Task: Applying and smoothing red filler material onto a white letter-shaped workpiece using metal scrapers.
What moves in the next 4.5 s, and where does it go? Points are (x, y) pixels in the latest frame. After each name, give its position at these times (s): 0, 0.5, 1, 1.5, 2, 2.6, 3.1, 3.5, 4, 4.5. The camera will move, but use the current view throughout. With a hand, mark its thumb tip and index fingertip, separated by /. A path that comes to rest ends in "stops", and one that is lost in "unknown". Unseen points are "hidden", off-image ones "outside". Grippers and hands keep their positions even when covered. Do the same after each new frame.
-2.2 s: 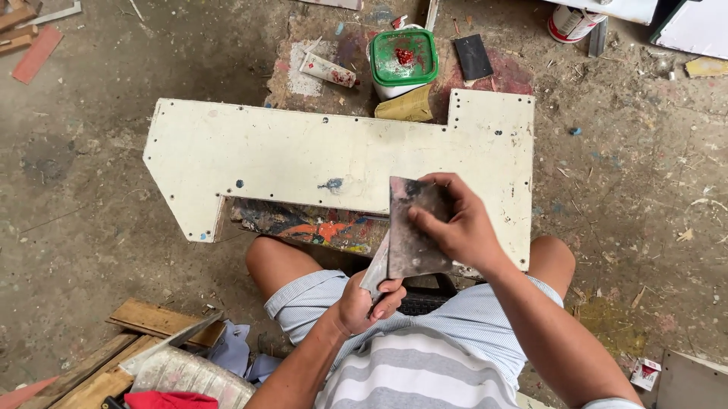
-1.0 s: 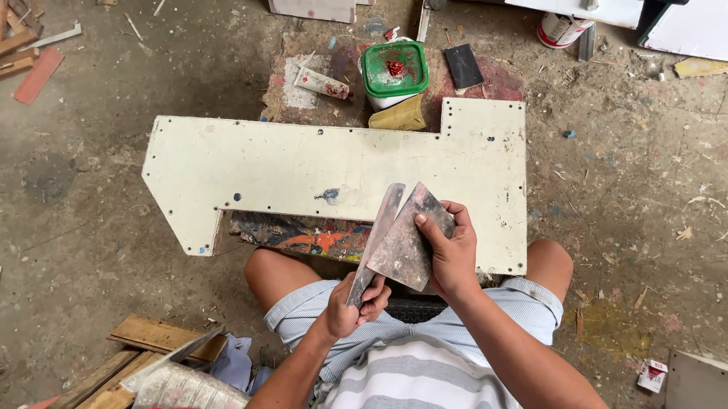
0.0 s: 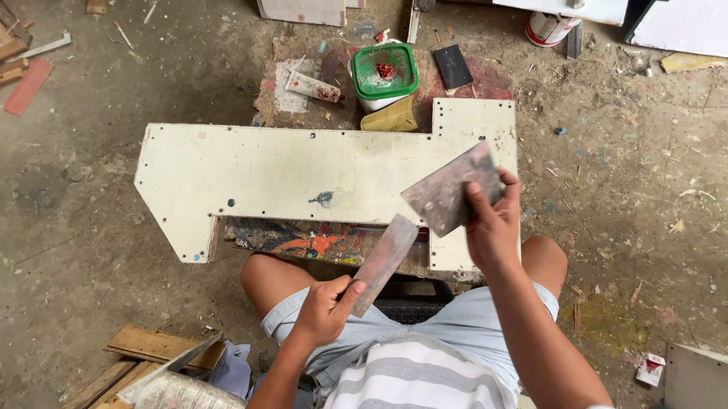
long narrow metal scraper blade: (383, 261) (366, 222) (370, 222) (363, 215) (335, 216) (353, 272) (361, 271) (357, 269) (383, 261) (497, 175)
wide rectangular metal scraper: (454, 190) (428, 212) (421, 254) (421, 291) (432, 320) (439, 339) (448, 344) (437, 340) (441, 331) (456, 258)
left hand: (359, 284)/(339, 306) (357, 249)/(362, 277) (361, 249)/(368, 281) (351, 242)/(354, 278) (328, 248)/(336, 277) (312, 226)/(315, 216) (333, 229)/(334, 221) (332, 217)/(365, 213) (376, 206)/(385, 197) (435, 258)/(431, 238)
right hand: (474, 190)/(491, 176) (455, 212)/(465, 189) (432, 234)/(417, 223) (385, 247)/(391, 275) (375, 302)/(365, 291) (384, 308)/(404, 311) (390, 318)/(420, 320) (378, 305)/(384, 312) (386, 280)/(404, 298) (485, 191)/(471, 218)

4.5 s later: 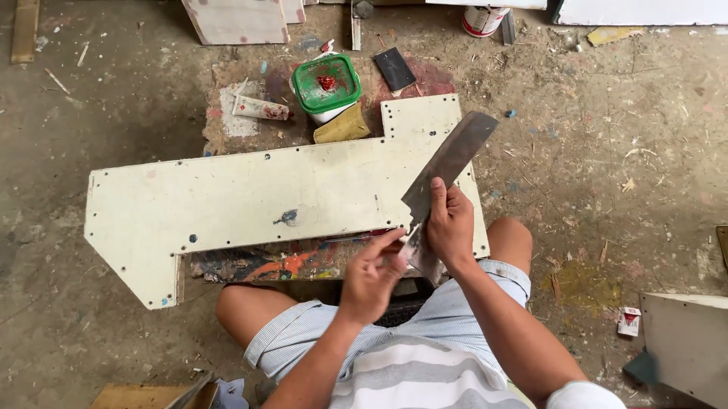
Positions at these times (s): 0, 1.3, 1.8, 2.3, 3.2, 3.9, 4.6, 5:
long narrow metal scraper blade: (448, 166) (408, 213) (372, 209) (355, 226) (423, 224) (402, 250) (374, 309) (363, 319)
wide rectangular metal scraper: (424, 252) (386, 264) hidden hidden (391, 223) (356, 256) (324, 264) (317, 243)
left hand: (401, 256)/(395, 237) (371, 234)/(380, 227) unknown
right hand: (439, 182)/(432, 211) (423, 233)/(415, 202) (392, 242)/(389, 204) (393, 271)/(368, 244) (412, 221)/(412, 222) (410, 254)/(392, 257) (358, 276)/(366, 301) (342, 315)/(327, 276)

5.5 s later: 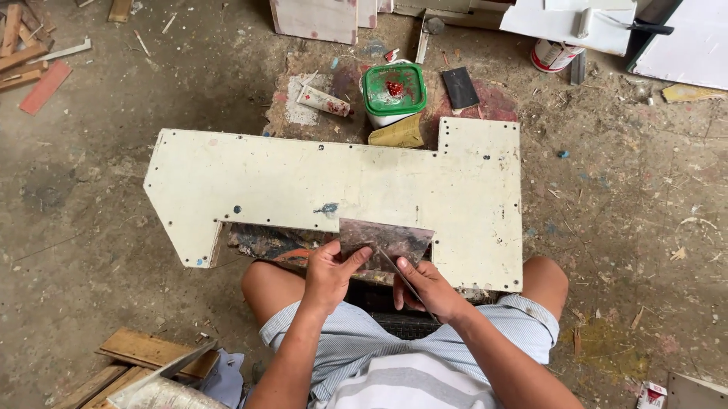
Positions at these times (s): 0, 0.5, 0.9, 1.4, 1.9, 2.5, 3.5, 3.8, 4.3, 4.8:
long narrow metal scraper blade: (407, 284) (399, 241) (379, 262) (282, 301) (282, 301) (283, 297) (390, 174) stops
wide rectangular metal scraper: (384, 247) (411, 209) (454, 196) (446, 144) (584, 132) (385, 260) (499, 258) (516, 226) (432, 141) (425, 131)
left hand: (363, 253)/(360, 251) (423, 302)/(420, 263) (384, 284)/(394, 277) (297, 312)/(304, 316) (294, 312)/(300, 316) (298, 311)/(302, 314) (377, 189)/(373, 167) (372, 191)/(370, 169) stops
right hand: (399, 258)/(393, 301) (413, 233)/(407, 229) (466, 197)/(471, 196) (449, 141)/(449, 136) (582, 162)/(588, 125) (393, 265)/(385, 256) (519, 250)/(511, 260) (530, 235)/(528, 230) (423, 97)/(417, 112) (426, 98)/(423, 111)

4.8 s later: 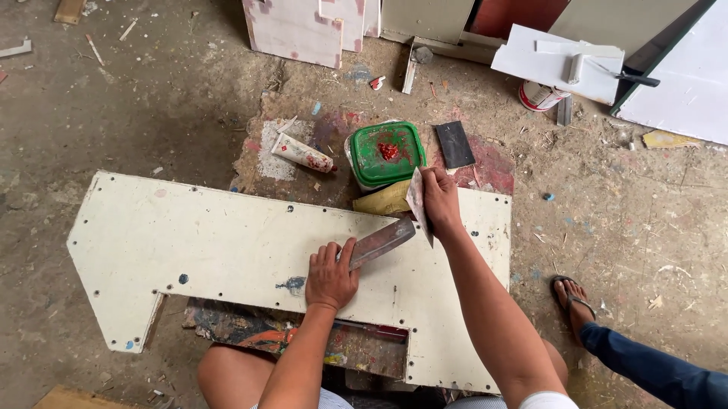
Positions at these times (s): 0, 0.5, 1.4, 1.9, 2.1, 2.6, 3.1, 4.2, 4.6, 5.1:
long narrow metal scraper blade: (375, 244) (377, 244) (327, 222) (322, 213) (339, 164) (385, 148) hidden hidden hidden hidden
wide rectangular metal scraper: (419, 206) (444, 203) (406, 286) (444, 276) stops
green plastic lid with red paste: (388, 152) (397, 142) (359, 251) stops
left hand: (354, 263)/(354, 239) (355, 265)/(353, 239) (319, 249)/(307, 233) (326, 240)/(298, 219) (323, 189)/(307, 162) (353, 148)/(355, 158) (379, 145)/(381, 161) (382, 143)/(383, 153) stops
right hand: (420, 169)/(418, 183) (439, 156)/(442, 183) (404, 251)/(412, 268) (466, 247)/(471, 258) stops

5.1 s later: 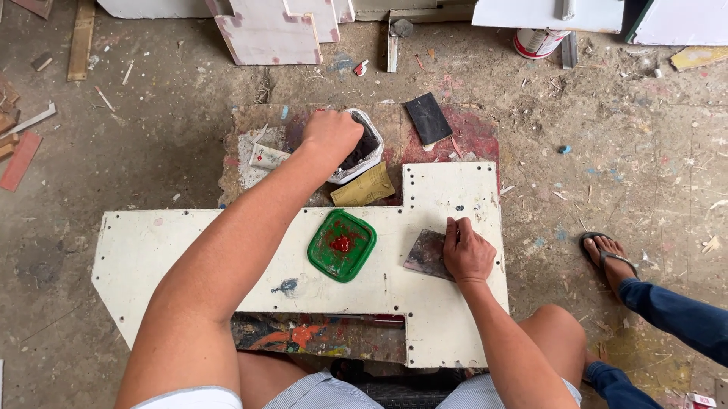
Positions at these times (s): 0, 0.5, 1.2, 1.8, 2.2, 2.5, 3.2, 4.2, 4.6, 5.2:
long narrow metal scraper blade: hidden hidden (322, 139) (290, 154) (284, 185) (310, 208) (334, 243) (384, 320) (407, 339) (395, 358)
wide rectangular metal scraper: (430, 254) (429, 254) (429, 254) (429, 253) (538, 230) (598, 258) (593, 251) (549, 297) (511, 326) (507, 345)
left hand: (339, 133)/(343, 142) (330, 133)/(332, 145) (297, 138)/(296, 144) (267, 167)/(266, 165) (261, 211)/(259, 209) (286, 249)/(291, 246) (323, 300)/(341, 299) (384, 360)/(392, 344) (404, 377)/(404, 363) (354, 356)/(377, 343)
right hand: (450, 221)/(458, 233) (449, 220)/(458, 233) (448, 220)/(459, 235) (448, 218)/(458, 234) (561, 214)/(546, 228) (609, 254)/(612, 256) (612, 246)/(608, 245) (546, 262)/(520, 250) (503, 302)/(474, 279) (527, 351)/(518, 327)

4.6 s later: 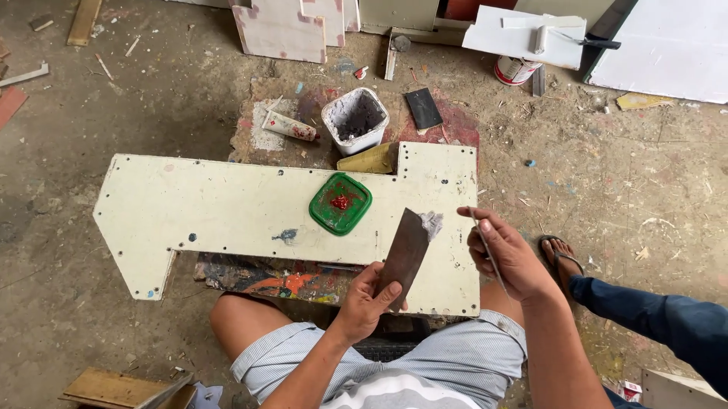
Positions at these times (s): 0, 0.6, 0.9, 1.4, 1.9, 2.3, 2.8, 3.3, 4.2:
long narrow metal scraper blade: (403, 258) (397, 258) (393, 262) (399, 250) (398, 251) (403, 251) (404, 256) (411, 256) (419, 266)
wide rectangular metal scraper: (487, 247) (484, 253) (481, 257) (481, 266) (476, 285) (480, 280) (475, 249) (501, 253) (491, 249)
left hand: (398, 286)/(397, 279) (363, 256)/(383, 245) (358, 258)/(382, 249) (367, 260)/(381, 245) (366, 260)/(383, 244) (396, 281)/(404, 260) (392, 279)/(402, 257) (403, 290)/(415, 270) (406, 291)/(414, 287)
right hand: (482, 224)/(460, 214) (498, 257)/(493, 238) (493, 266)/(483, 250) (494, 276)/(491, 254) (494, 283)/(497, 261) (497, 282)/(500, 258) (495, 270)/(482, 251) (511, 273)/(503, 260) (505, 265)/(525, 243)

